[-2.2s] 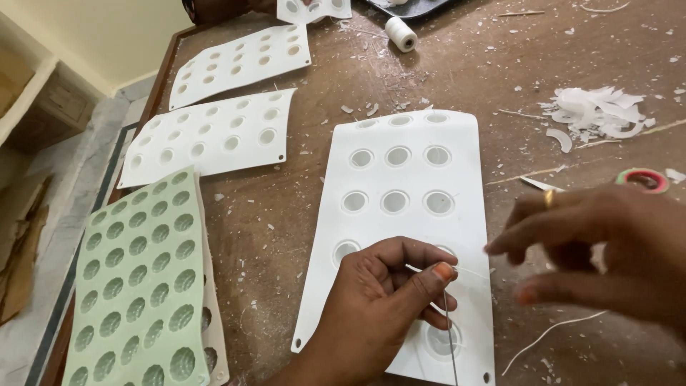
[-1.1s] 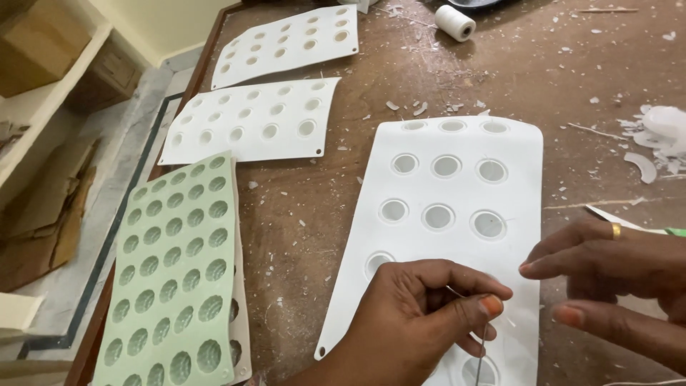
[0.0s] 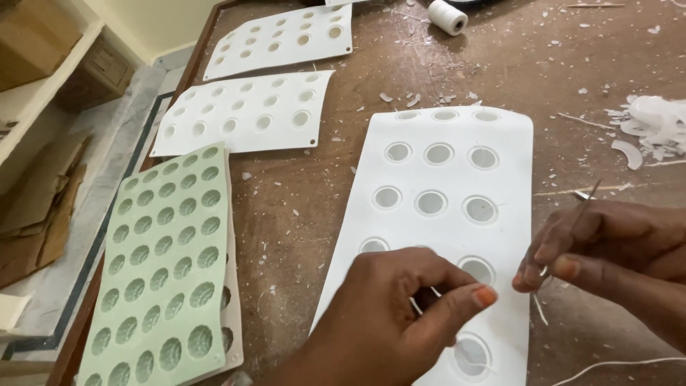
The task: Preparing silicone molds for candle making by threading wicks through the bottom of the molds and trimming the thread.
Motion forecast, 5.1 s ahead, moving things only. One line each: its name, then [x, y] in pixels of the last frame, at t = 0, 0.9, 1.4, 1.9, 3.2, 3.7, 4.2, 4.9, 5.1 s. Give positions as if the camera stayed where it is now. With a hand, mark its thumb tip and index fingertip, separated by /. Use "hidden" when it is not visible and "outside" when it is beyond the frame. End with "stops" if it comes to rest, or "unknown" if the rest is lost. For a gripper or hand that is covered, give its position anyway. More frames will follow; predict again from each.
white silicone mold with round cavities: [429, 231] [429, 231] [429, 231] [429, 231] [418, 233] [421, 232] [413, 233] [435, 212] [434, 215]
long metal needle: [570, 227] [540, 266] [534, 287] [540, 285] [602, 274] [602, 243] [538, 299] [487, 343] [486, 339]
short piece of white wick thread: [538, 306] [515, 289] hidden hidden hidden [528, 344] [540, 376] hidden hidden
left hand: [486, 299]/[468, 311] [507, 335]/[472, 239] [528, 366]/[498, 297] [511, 343]/[491, 301] [512, 358]/[504, 350] outside/[515, 324] [385, 346]/[393, 330] [397, 319]/[401, 287] [396, 304]/[397, 272]
right hand: [560, 263]/[554, 266] [536, 288]/[534, 275] [533, 307]/[529, 297] [534, 308]/[528, 301] [554, 306]/[547, 301] [570, 283]/[562, 274] [551, 309]/[537, 303] [518, 366]/[501, 354] [517, 361]/[500, 352]

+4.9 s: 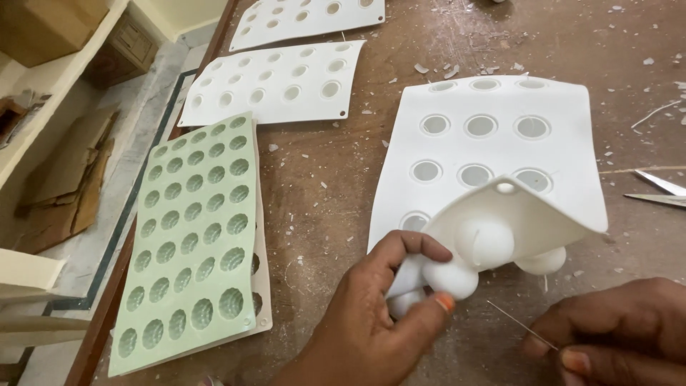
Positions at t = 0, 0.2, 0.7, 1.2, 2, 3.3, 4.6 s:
white silicone mold with round cavities: [482, 191] [480, 194] [485, 189] [487, 193] [483, 197] [487, 221] [472, 203]
long metal needle: [531, 332] [529, 328] [512, 316] [504, 322] [514, 331] [482, 292] hidden
short piece of white wick thread: hidden hidden hidden hidden hidden [467, 383] [460, 333]
left hand: [442, 302]/[447, 268] [440, 285]/[441, 253] [458, 292]/[453, 247] [461, 293]/[461, 262] [466, 318]/[472, 259] [483, 328]/[476, 318] [467, 362]/[459, 354]
right hand: [566, 358]/[546, 345] [565, 353]/[544, 342] [539, 345]/[531, 334] [532, 349]/[520, 340] [534, 354]/[517, 347] [652, 222]/[632, 197] [523, 300]/[513, 276]

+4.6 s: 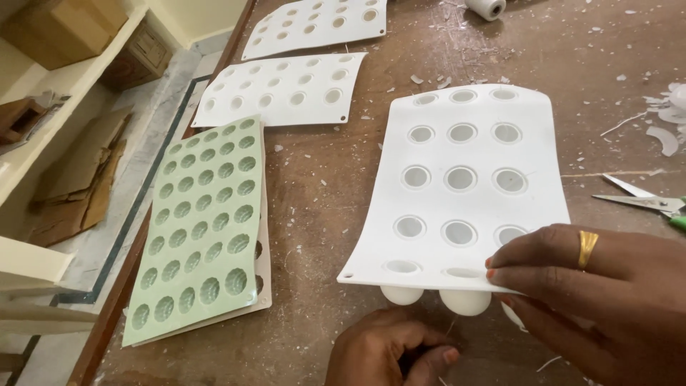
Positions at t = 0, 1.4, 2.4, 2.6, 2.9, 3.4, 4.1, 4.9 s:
white silicone mold with round cavities: [461, 204] [456, 219] [462, 208] stops
long metal needle: hidden [483, 288] [500, 240] [485, 248] [486, 248] [496, 235] [501, 224] [501, 214]
short piece of white wick thread: [449, 330] [438, 368] [434, 314] [434, 304] [435, 307] [435, 301] [436, 293] hidden
left hand: [455, 357]/[447, 351] [447, 336]/[462, 317] [430, 267]/[446, 263] [446, 277]/[455, 278] [448, 277]/[460, 267] [449, 269]/[454, 256] [442, 269]/[454, 262] [443, 266]/[456, 263]
right hand: [507, 297]/[498, 273] [479, 313]/[469, 300] [508, 250]/[507, 247] [477, 279]/[479, 265] [485, 277]/[477, 265] [493, 252]/[484, 245] [498, 236]/[489, 232] [509, 208]/[495, 208]

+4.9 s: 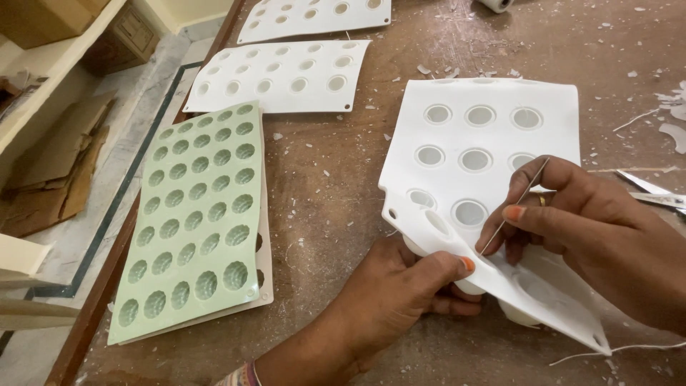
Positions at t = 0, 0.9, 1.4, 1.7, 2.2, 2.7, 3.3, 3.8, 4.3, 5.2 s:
white silicone mold with round cavities: [478, 198] [477, 202] [480, 204] [475, 198] [500, 203] stops
long metal needle: [514, 207] [512, 213] [526, 198] [649, 124] [620, 172] [598, 208] hidden hidden hidden hidden
left hand: [461, 257]/[469, 254] [453, 298]/[451, 266] [443, 308]/[446, 277] [413, 328]/[404, 273] [515, 378]/[510, 301] [637, 299]/[646, 294] [586, 282]/[601, 261] [523, 195]/[529, 178] [525, 250]/[555, 247] [547, 254]/[570, 225]
right hand: [523, 201]/[508, 201] [517, 225]/[515, 224] [537, 189]/[523, 200] [642, 139]/[622, 122] outside [585, 233]/[591, 248] [608, 298]/[598, 297] [591, 385]/[593, 371] [590, 281]/[588, 270] [620, 262]/[605, 251]

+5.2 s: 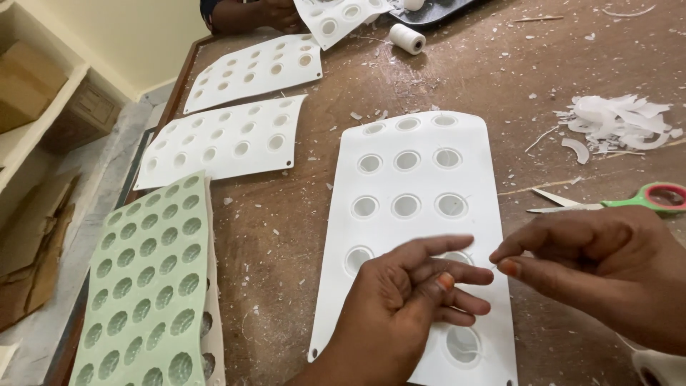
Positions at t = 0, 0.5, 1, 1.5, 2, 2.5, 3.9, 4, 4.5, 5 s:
long metal needle: hidden [460, 283] [455, 304] [456, 302] [457, 303] [460, 304] [469, 290] [470, 288] [479, 294] [482, 295]
left hand: [450, 278]/[470, 246] [460, 270]/[470, 284] [455, 281]/[484, 279] [454, 279]/[481, 278] [456, 281]/[483, 280] [456, 284]/[487, 281] [466, 291]/[494, 288] [466, 293]/[495, 290] [471, 297]/[499, 298] [472, 295]/[498, 299]
right hand: [519, 271]/[508, 262] [511, 275]/[498, 270] [498, 260]/[489, 254] [491, 263]/[481, 261] [489, 265]/[478, 259] [488, 265]/[483, 260] [497, 276]/[485, 267] [495, 277]/[470, 263] [504, 271]/[482, 275] [511, 268]/[498, 278]

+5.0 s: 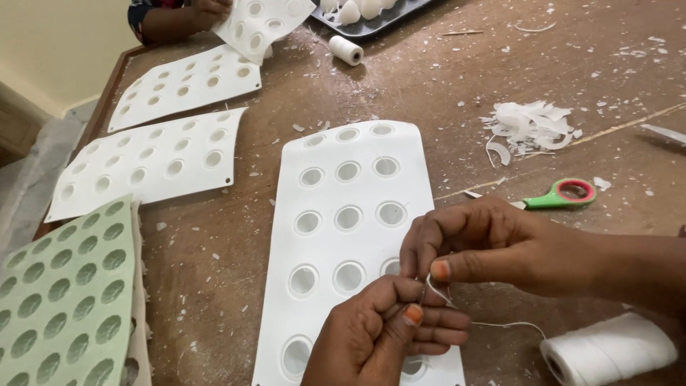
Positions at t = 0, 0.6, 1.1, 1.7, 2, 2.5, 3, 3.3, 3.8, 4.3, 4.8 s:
long metal needle: [420, 300] [414, 306] [419, 293] [416, 291] [397, 277] [377, 268] [362, 265] [368, 259] [354, 265] [348, 251] [354, 255]
large spool of white thread: [609, 350] [609, 350] [609, 350] [609, 350] [609, 350] [609, 350] [609, 350] [609, 350] [594, 349] [572, 267] [569, 273]
left hand: [411, 302]/[435, 303] [407, 307]/[432, 300] [413, 297]/[437, 295] [408, 295]/[433, 293] [390, 291]/[414, 278] [374, 283]/[399, 261] [360, 271]/[381, 264] [357, 265]/[380, 261] [348, 272]/[360, 263] [339, 258]/[361, 256] [343, 261]/[366, 257]
right hand: [438, 274]/[429, 284] [450, 267]/[438, 276] [442, 257]/[416, 258] [433, 261]/[432, 281] [438, 263]/[432, 280] [447, 273]/[440, 279] [500, 211]/[484, 208] [527, 304]/[517, 294] [609, 376]/[555, 335] [575, 308]/[519, 247] [606, 186]/[585, 168]

